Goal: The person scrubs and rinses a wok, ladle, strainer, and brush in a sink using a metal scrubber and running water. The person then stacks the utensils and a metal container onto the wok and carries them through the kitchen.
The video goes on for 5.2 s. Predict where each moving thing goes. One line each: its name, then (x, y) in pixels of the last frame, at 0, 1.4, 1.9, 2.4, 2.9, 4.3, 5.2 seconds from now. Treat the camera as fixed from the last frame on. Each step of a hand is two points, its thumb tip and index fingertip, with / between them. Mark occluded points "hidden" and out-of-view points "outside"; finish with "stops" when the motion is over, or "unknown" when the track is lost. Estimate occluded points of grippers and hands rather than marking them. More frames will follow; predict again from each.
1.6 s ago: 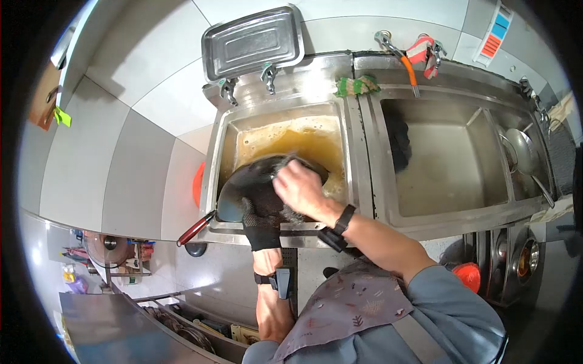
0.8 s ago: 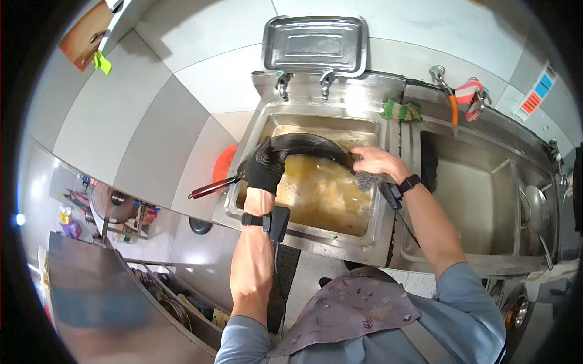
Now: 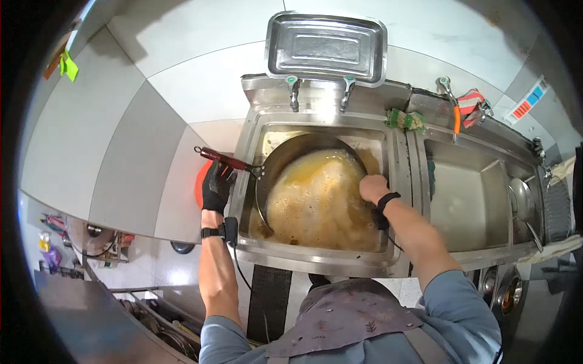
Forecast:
black wok with red-brown handle: (310, 182) (289, 172) (301, 191) (327, 244) (326, 251) (327, 274) (339, 292)
steel wool scrubber: hidden (353, 220) (358, 213) (363, 204) (371, 193) (364, 240) (343, 305)
left hand: (229, 173)/(224, 159) (255, 125)/(247, 138) (263, 114)/(258, 136) (191, 254)/(210, 277) (207, 310)/(229, 316) (232, 318)/(247, 322) (266, 341)/(265, 335)
right hand: (368, 190)/(370, 192) (354, 221)/(359, 215) (361, 218)/(358, 214) (366, 208)/(363, 199) (380, 204)/(370, 189) (365, 241)/(353, 237) (338, 309)/(322, 298)

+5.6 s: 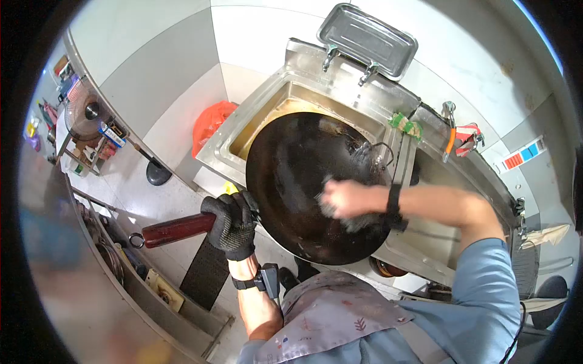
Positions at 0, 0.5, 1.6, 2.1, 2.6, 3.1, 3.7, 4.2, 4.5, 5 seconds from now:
black wok with red-brown handle: (317, 187) (322, 181) (331, 184) (329, 176) (328, 145) (333, 132) (323, 143) (349, 130) (367, 118) (390, 126)
steel wool scrubber: (344, 211) (357, 209) (381, 213) (319, 233) (368, 170) (358, 174) (358, 176) (368, 160) (397, 131) (404, 140)
left hand: (221, 213)/(226, 220) (244, 214)/(242, 216) (227, 208)/(231, 214) (244, 197)/(245, 208) (257, 131)/(254, 141) (307, 140)/(301, 136) (270, 138)/(269, 139) (341, 72)/(334, 77) (355, 62)/(346, 62) (382, 78)/(381, 66)
right hand: (337, 211)/(331, 202) (351, 211)/(341, 201) (376, 214)/(365, 203) (310, 224)/(300, 209) (377, 170)/(374, 163) (364, 171)/(362, 161) (365, 167)/(361, 158) (384, 163)/(380, 155) (406, 145)/(398, 132) (370, 188)/(365, 167)

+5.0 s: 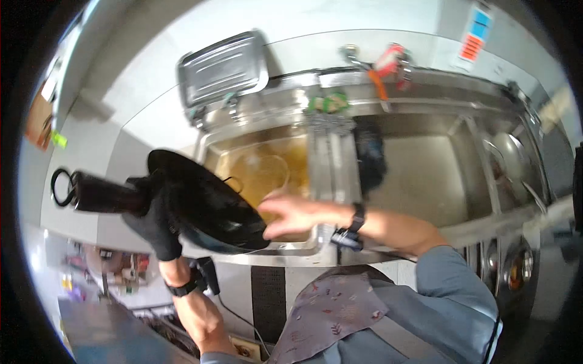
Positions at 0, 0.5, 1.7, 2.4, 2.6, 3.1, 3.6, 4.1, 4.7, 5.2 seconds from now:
black wok with red-brown handle: (208, 202) (247, 257) (450, 177) (440, 177) (434, 175) (434, 170) (436, 170) (472, 165) (510, 162) (562, 170)
left hand: (162, 185)/(153, 179) (187, 270)/(171, 266) (401, 206)/(398, 200) (396, 223)/(389, 216) (387, 226)/(386, 219) (379, 197)/(377, 187) (370, 232)/(364, 225) (467, 201)/(469, 209) (449, 193)/(454, 201) (489, 205)/(491, 203)
right hand: (272, 231)/(264, 210) (292, 293)/(284, 280) (462, 216)/(460, 210) (450, 192)/(448, 176) (442, 204)/(436, 182) (438, 193)/(431, 179) (411, 198)/(414, 197) (450, 185)/(456, 178) (567, 132)/(562, 150) unknown

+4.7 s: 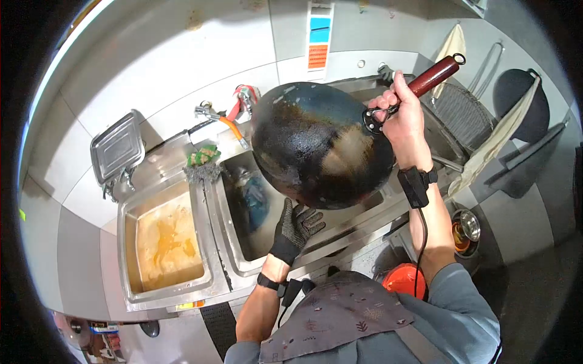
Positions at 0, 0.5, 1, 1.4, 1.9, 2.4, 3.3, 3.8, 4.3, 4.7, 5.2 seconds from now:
black wok with red-brown handle: (322, 146) (415, 115) (435, 134) (428, 130) (426, 128) (421, 130) (421, 134) stops
left hand: (292, 200)/(310, 204) (344, 194)/(352, 191) (388, 174)/(395, 178) (391, 169)/(398, 171) (398, 184)/(392, 175) (384, 182)/(381, 179) (375, 174)/(367, 167) (374, 180)/(376, 181) (437, 223)/(446, 216) (424, 193)/(424, 198) (419, 199)/(419, 200)
right hand: (399, 72)/(398, 95) (462, 73)/(463, 85) (414, 130)/(419, 128) (403, 156)/(400, 150) (424, 109)/(423, 107) (421, 89)/(422, 89) (448, 133)/(447, 129) (424, 267)/(426, 265) (448, 196)/(443, 195) (467, 165)/(464, 159) (431, 191)/(433, 185)

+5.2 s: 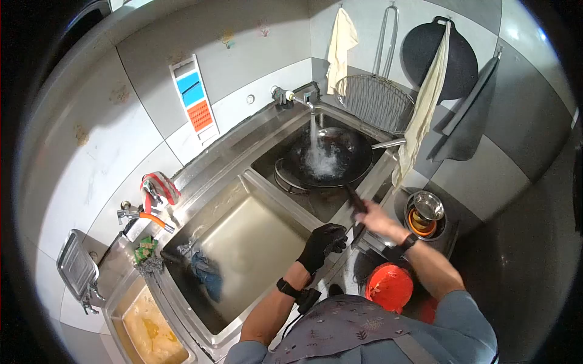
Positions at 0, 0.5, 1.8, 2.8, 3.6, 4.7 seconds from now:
black wok with red-brown handle: (326, 158) (323, 154) (318, 163) (323, 160) (326, 162) (372, 153)
left hand: (341, 231)/(344, 230) (296, 238)/(300, 235) (307, 227)/(311, 230) (248, 185)/(238, 187) (250, 177)/(245, 176) (324, 184)/(326, 180)
right hand: (358, 210)/(359, 200) (356, 182)/(357, 174) (307, 222)/(312, 228) (358, 146)/(363, 142) (376, 147)/(376, 146) (434, 130)/(433, 125)

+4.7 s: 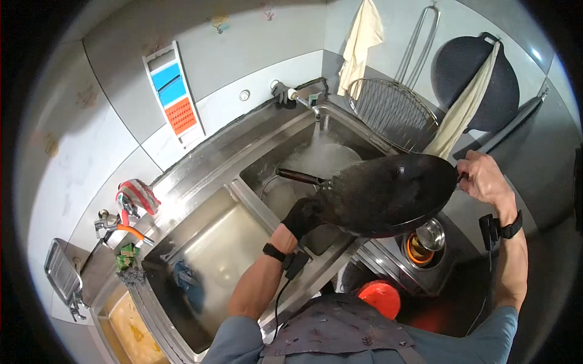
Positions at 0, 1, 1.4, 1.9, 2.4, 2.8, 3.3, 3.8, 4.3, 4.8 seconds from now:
black wok with red-brown handle: (386, 195) (317, 201) (306, 203) (299, 204) (267, 190) (344, 254) (425, 274) (427, 259) (407, 251) (327, 238)
left hand: (322, 213)/(325, 209) (260, 211)/(260, 205) (277, 236)/(287, 237) (268, 258)/(275, 255) (275, 277)/(276, 271) (266, 257)/(260, 249) (311, 247)/(311, 226) (351, 204)/(355, 196) (293, 234)/(291, 220) (230, 305)/(220, 290)
right hand: (466, 182)/(468, 175) (324, 234)/(324, 230) (309, 232)/(313, 232) (327, 153)/(339, 150) (266, 25)/(317, 21) (496, 187)/(504, 176) (499, 275)/(500, 270) (491, 279)/(491, 272) (476, 247)/(472, 236) (394, 206)/(383, 192)

